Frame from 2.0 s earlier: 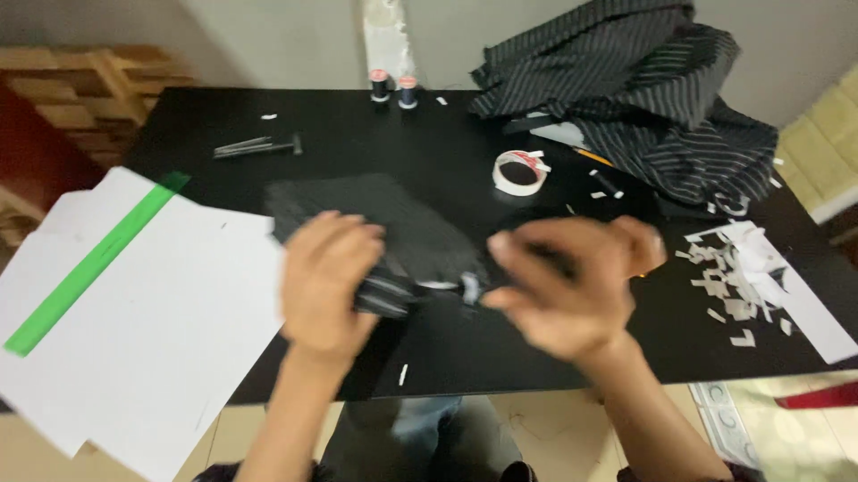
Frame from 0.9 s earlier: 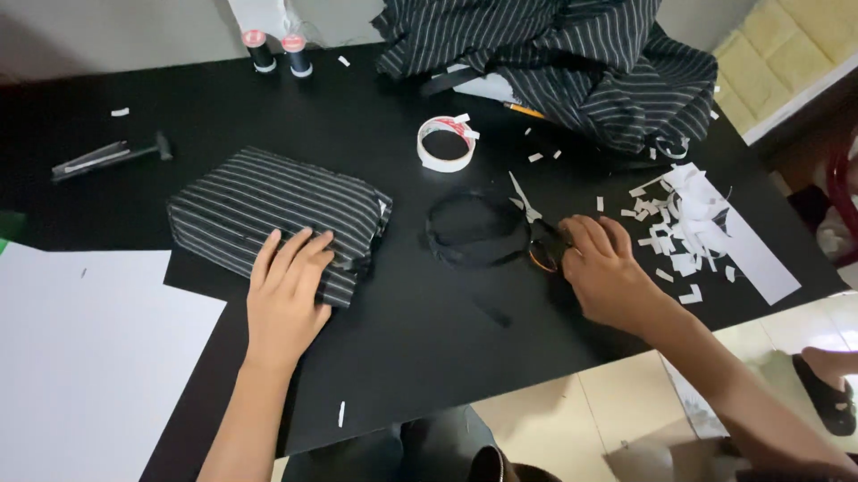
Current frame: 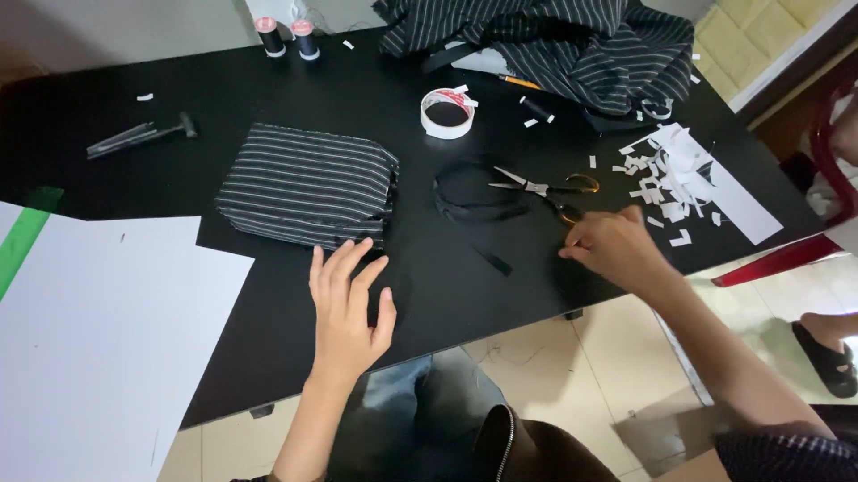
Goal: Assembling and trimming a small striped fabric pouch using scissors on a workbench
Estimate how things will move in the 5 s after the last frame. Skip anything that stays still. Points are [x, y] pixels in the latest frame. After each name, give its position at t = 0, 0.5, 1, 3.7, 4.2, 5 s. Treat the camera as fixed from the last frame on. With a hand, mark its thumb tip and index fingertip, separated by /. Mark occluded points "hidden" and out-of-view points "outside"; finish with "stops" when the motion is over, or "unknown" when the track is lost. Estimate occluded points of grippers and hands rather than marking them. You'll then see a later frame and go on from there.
gold-handled scissors: [550, 191] [550, 191] [548, 183] [494, 217] stops
black thread spool: [536, 108] [536, 108] [536, 108] hidden [492, 68] [387, 252]
left hand: [387, 289]/[389, 261] [391, 290]/[392, 262] [412, 289]/[416, 261] [325, 221]/[323, 220] [318, 219]/[325, 211] [362, 248]/[340, 205]
right hand: [567, 252]/[571, 246] [575, 205]/[570, 214] [587, 75]/[597, 88] [567, 71]/[549, 65] [511, 96]/[505, 84] [444, 219]/[408, 227]

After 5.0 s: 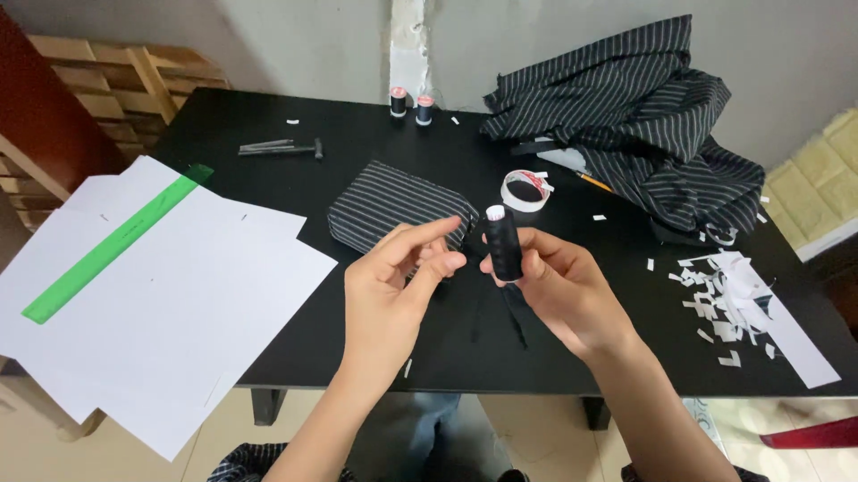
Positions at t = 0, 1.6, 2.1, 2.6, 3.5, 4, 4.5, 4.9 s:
black thread spool: [503, 244] [526, 353] [561, 233] hidden hidden hidden hidden hidden
sewing needle with thread: hidden hidden hidden hidden [470, 97] [487, 98] [515, 101] [510, 105]
left hand: [460, 255]/[453, 219] [109, 327]/[113, 332] unknown
right hand: [525, 252]/[491, 254] [518, 312]/[525, 329] [553, 197]/[550, 214] [523, 175]/[525, 149] [492, 122]/[489, 122] [508, 115]/[518, 103] [513, 103]/[522, 106] [507, 104]/[520, 107]

